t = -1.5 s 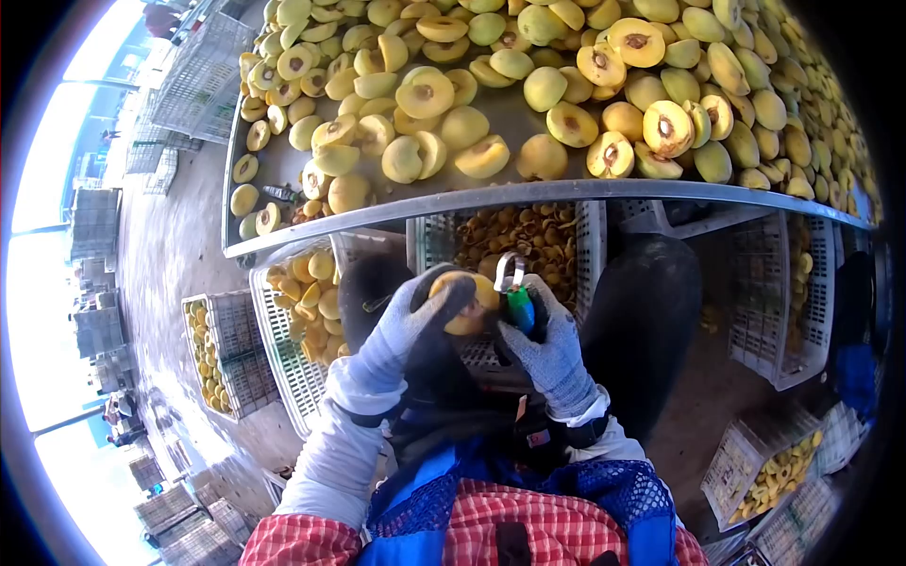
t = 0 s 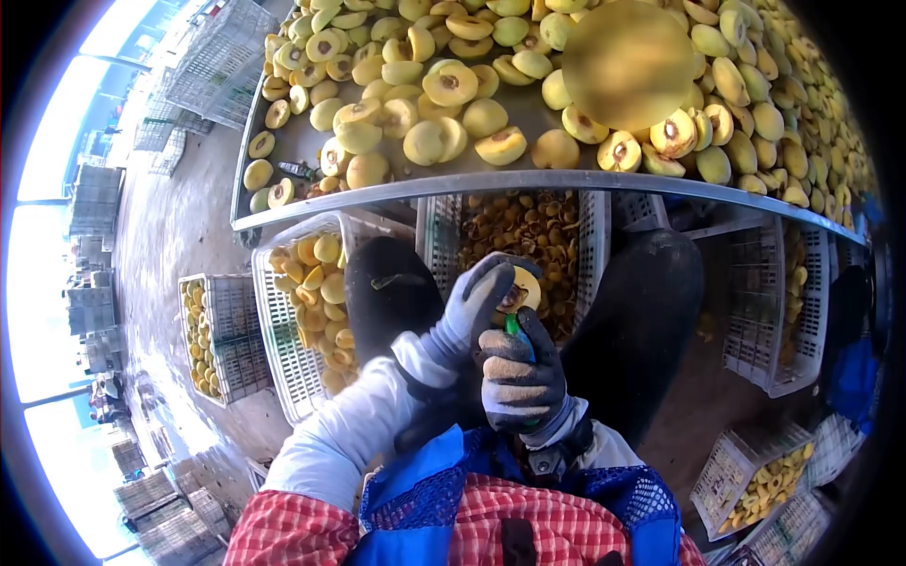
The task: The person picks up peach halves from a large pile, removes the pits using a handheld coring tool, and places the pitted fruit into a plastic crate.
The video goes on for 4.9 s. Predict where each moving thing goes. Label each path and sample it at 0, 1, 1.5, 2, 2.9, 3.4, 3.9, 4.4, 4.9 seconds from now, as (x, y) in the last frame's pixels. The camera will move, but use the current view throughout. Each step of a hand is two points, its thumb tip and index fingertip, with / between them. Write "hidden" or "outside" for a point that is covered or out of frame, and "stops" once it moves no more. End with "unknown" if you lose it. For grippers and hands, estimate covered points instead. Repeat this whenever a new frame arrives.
coring tool with blue-green handle: (515, 328) (544, 278) (557, 268) (526, 291) (491, 310) (511, 267) (509, 298) (544, 279) (547, 296)
yellow peach half: (515, 290) hidden hidden (512, 256) (305, 241) hidden hidden hidden hidden
yellow peach half: (367, 171) (367, 171) (367, 171) (367, 171) (367, 171) (396, 178) (487, 265) (490, 297) (502, 293)
left hand: (513, 272)/(529, 270) (516, 267)/(504, 255) (543, 218)/(542, 214) (507, 253)/(504, 227) (329, 228)/(311, 214) (395, 174)/(394, 153) (488, 251)/(483, 230) (496, 278)/(506, 278) (514, 293)/(498, 265)
right hand: (529, 310)/(530, 351) (545, 277)/(524, 301) (558, 266)/(540, 277) (512, 313)/(516, 291) (496, 306)/(466, 317) (514, 274)/(499, 277) (493, 318)/(496, 300) (525, 300)/(531, 274) (528, 310)/(542, 294)

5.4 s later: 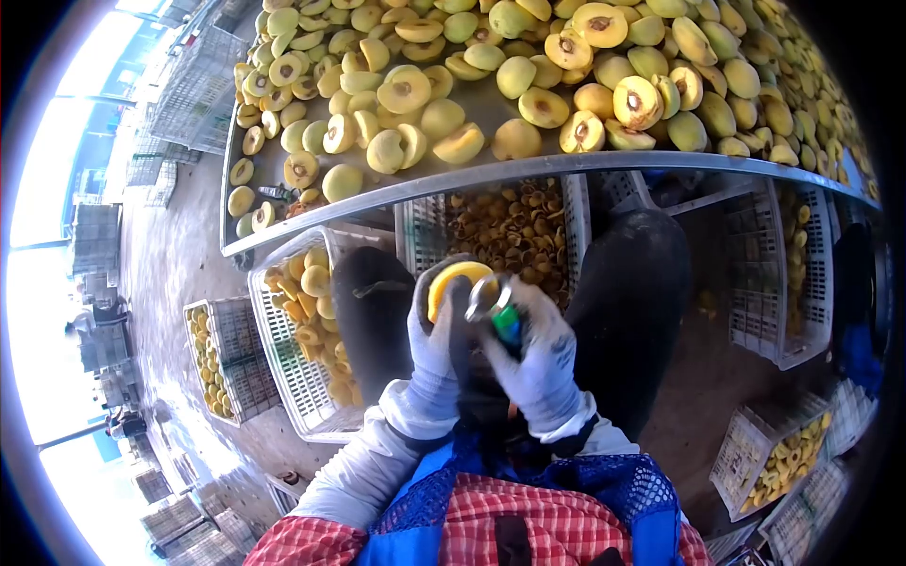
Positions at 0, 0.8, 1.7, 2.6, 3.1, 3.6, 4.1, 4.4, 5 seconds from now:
coring tool with blue-green handle: (503, 316) (502, 320) (489, 345) (468, 322) (494, 273) (481, 290) (482, 309) (486, 321) (486, 337)
yellow peach half: (457, 289) (466, 284) (482, 289) (286, 276) hidden hidden hidden hidden hidden
yellow peach half: (341, 183) (341, 183) (341, 183) (341, 183) (357, 166) (459, 262) (451, 280) (459, 286) (480, 290)
left hand: (452, 282)/(456, 260) (452, 285)/(447, 253) (493, 298)/(485, 252) (297, 275)/(279, 259) (364, 162)/(372, 151) (453, 257)/(455, 227) (437, 272)/(445, 262) (445, 286)/(452, 269) (475, 286)/(473, 257)
right hand: (482, 325)/(503, 286) (476, 331)/(489, 304) (502, 321)/(484, 361) (483, 311)/(452, 340) (501, 275)/(474, 285) (470, 304)/(479, 290) (469, 322)/(482, 317) (475, 330)/(479, 323) (497, 327)/(467, 366)

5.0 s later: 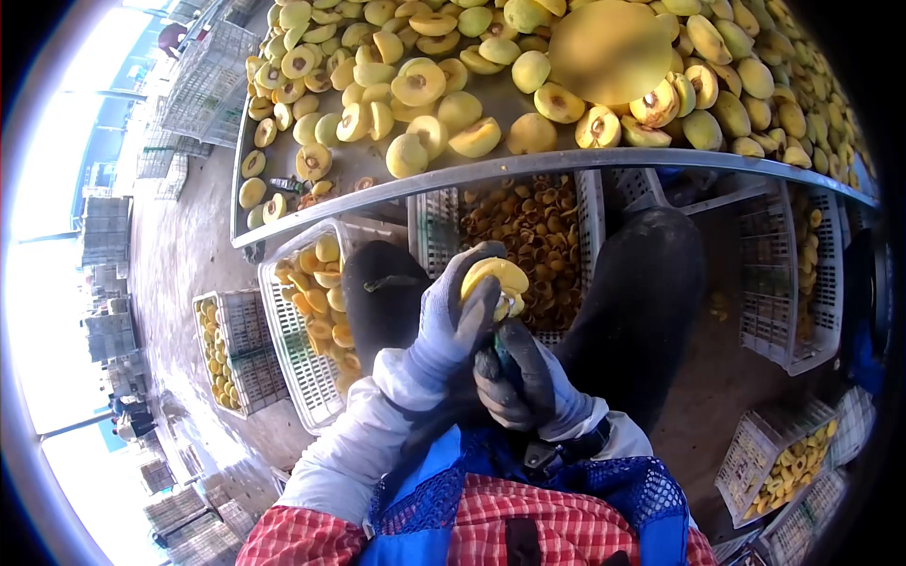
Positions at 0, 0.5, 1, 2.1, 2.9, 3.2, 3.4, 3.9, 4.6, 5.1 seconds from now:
coring tool with blue-green handle: (500, 333) (484, 332) (514, 269) (505, 341) (505, 264) (530, 252) (509, 261) (517, 297) (496, 312) (515, 255)
yellow peach half: (494, 284) (301, 284) hidden hidden hidden hidden hidden hidden hidden hidden
yellow peach half: (406, 156) (406, 156) (436, 148) (496, 298) hidden hidden hidden hidden hidden hidden
yellow peach half: (418, 83) (418, 83) (418, 83) (418, 83) (439, 87) (429, 118) (482, 228) (506, 261) (310, 257) hidden
yellow peach half: (429, 137) (429, 137) (429, 137) (429, 137) (429, 137) (429, 137) (429, 137) (429, 137) (429, 137) (452, 121)
left hand: (489, 280)/(488, 251) (306, 273)/(286, 260) (439, 153)/(438, 125) (458, 260)/(502, 270) (449, 90)/(435, 59) (438, 113)/(410, 85) (481, 211)/(479, 181) (501, 247)/(503, 220) (324, 249)/(303, 237) (474, 129)/(460, 102)
right hand: (511, 323)/(479, 361) (497, 315)/(478, 363) (507, 283)/(492, 292) (519, 316)/(501, 374) (514, 268)/(488, 301) (526, 261)/(506, 284) (500, 274)/(504, 270) (501, 322)/(497, 306) (509, 297)/(488, 339) (520, 269)/(496, 292)

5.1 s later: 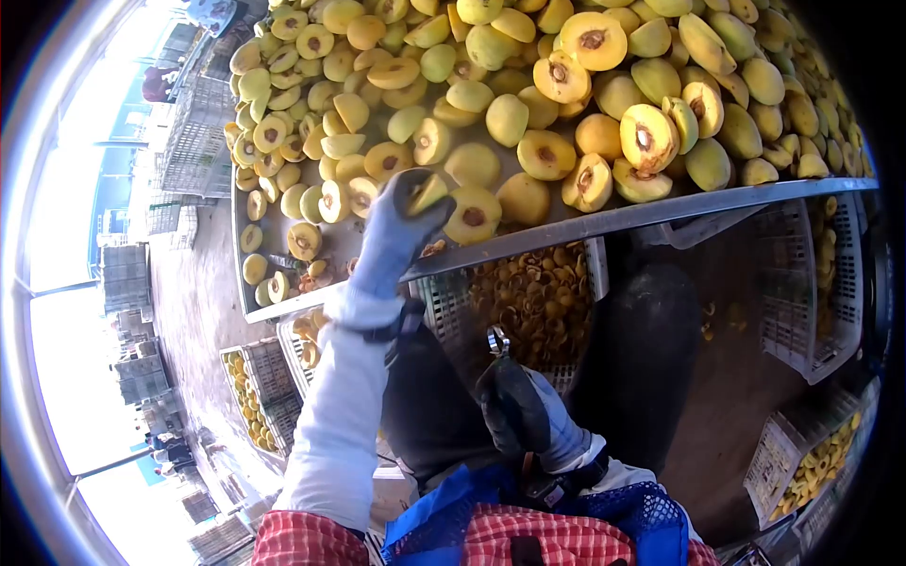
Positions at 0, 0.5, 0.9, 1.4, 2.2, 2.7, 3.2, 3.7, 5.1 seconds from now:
coring tool with blue-green handle: (500, 354) (511, 359) (491, 407) (497, 418) (506, 408) (488, 418) (499, 422) (491, 377) (508, 404)
yellow peach half: (428, 194) (464, 377) (465, 382) (469, 401) (481, 392) (478, 396) (427, 390) hidden hidden
yellow peach half: (473, 215) (473, 215) (473, 215) (473, 215) (473, 215) (473, 215) (473, 215) (459, 201) (472, 397)
left hand: (448, 211)/(431, 177) (465, 375)/(473, 340) (441, 383)/(461, 356) (466, 392)/(478, 369) (484, 397)/(475, 359) (475, 392)/(488, 367) (385, 381)/(420, 367) (454, 223)/(417, 193) (463, 383)/(466, 351)
right hand: (505, 369)/(483, 392) (490, 382)/(491, 369) (477, 424)/(489, 409) (488, 429)/(487, 404) (491, 427)/(480, 402) (503, 423)/(478, 448) (514, 401)/(497, 446) (500, 388)/(481, 417) (493, 417)/(498, 396)

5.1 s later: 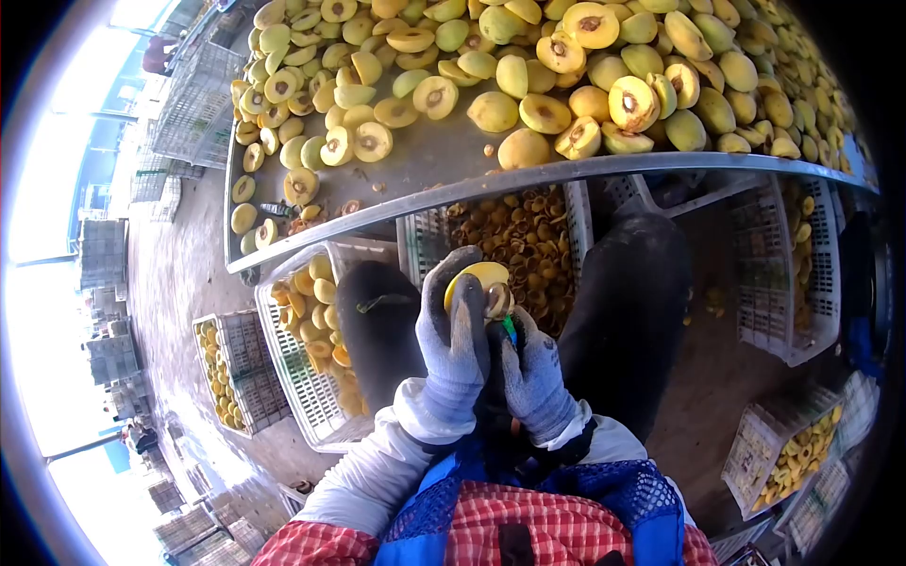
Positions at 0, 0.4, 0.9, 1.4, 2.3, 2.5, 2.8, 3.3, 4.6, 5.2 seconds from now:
coring tool with blue-green handle: (507, 324) (510, 328) (483, 359) (473, 345) (474, 303) (476, 305) (508, 270) (519, 288) (491, 331) (498, 348)
yellow peach half: (478, 290) (511, 309) (469, 316) (369, 318) hidden hidden hidden hidden hidden hidden
yellow peach half: hidden hidden hidden hidden (345, 125) (350, 147) (471, 250) (471, 308) (465, 305) (454, 308)
left hand: (468, 280)/(469, 256) (506, 288)/(515, 271) (459, 297)/(475, 282) (351, 306)/(363, 296) (359, 125)/(353, 114) (366, 157)/(356, 123) (448, 278)/(460, 223) (432, 284)/(457, 267) (455, 291)/(467, 280) (414, 289)/(446, 287)
right hand: (492, 335)/(495, 319) (526, 343)/(499, 367) (492, 338)/(489, 381) (483, 330)/(466, 371) (478, 294)/(461, 324) (480, 301)/(463, 324) (516, 277)/(481, 277) (498, 309)/(489, 287) (483, 345)/(480, 335) (509, 327)/(488, 374)

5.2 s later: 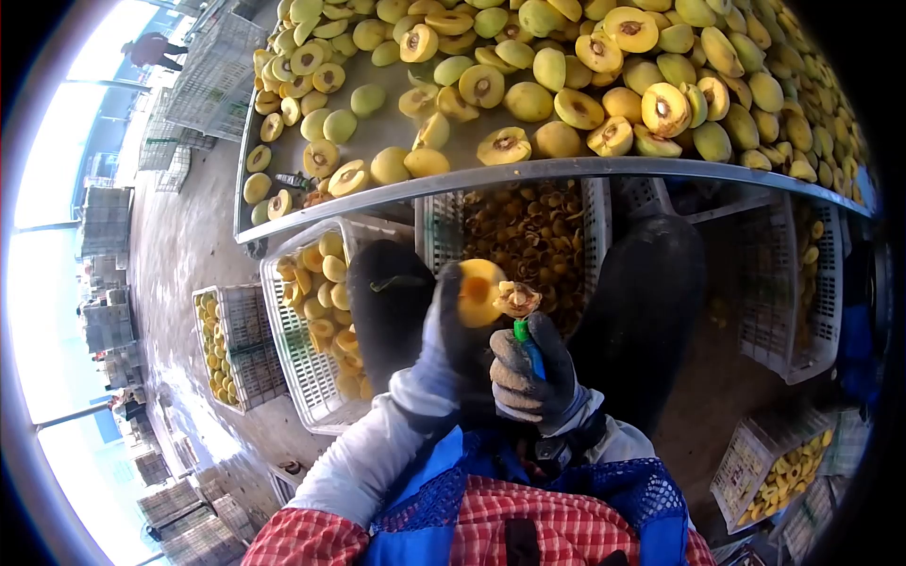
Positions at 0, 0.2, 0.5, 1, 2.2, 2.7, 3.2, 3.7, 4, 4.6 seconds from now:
coring tool with blue-green handle: (524, 335) (504, 339) (492, 294) (521, 285) (514, 320) (511, 310) (515, 342) (526, 338) (516, 339) (506, 346)
yellow peach half: (478, 291) (326, 274) hidden hidden hidden hidden hidden hidden hidden hidden
yellow peach half: (389, 166) (389, 166) (397, 159) (380, 161) (489, 294) (494, 286) (500, 286) (516, 289) (510, 294) (357, 294)
left hand: (440, 269)/(471, 271) (329, 275)/(315, 257) (421, 165)/(393, 138) (397, 175)/(376, 143) (499, 272)/(506, 262) (509, 280)/(505, 260) (515, 295)/(507, 252) (527, 298)/(527, 259) (506, 281)/(524, 271) (346, 285)/(350, 270)
right hand: (536, 314)/(513, 360) (516, 318)/(497, 366) (503, 304)/(486, 335) (521, 289)/(505, 313) (505, 331)/(508, 312) (507, 328)/(486, 344) (524, 310)/(500, 354) (528, 311)/(525, 351) (525, 312)/(517, 360) (516, 324)/(501, 376)

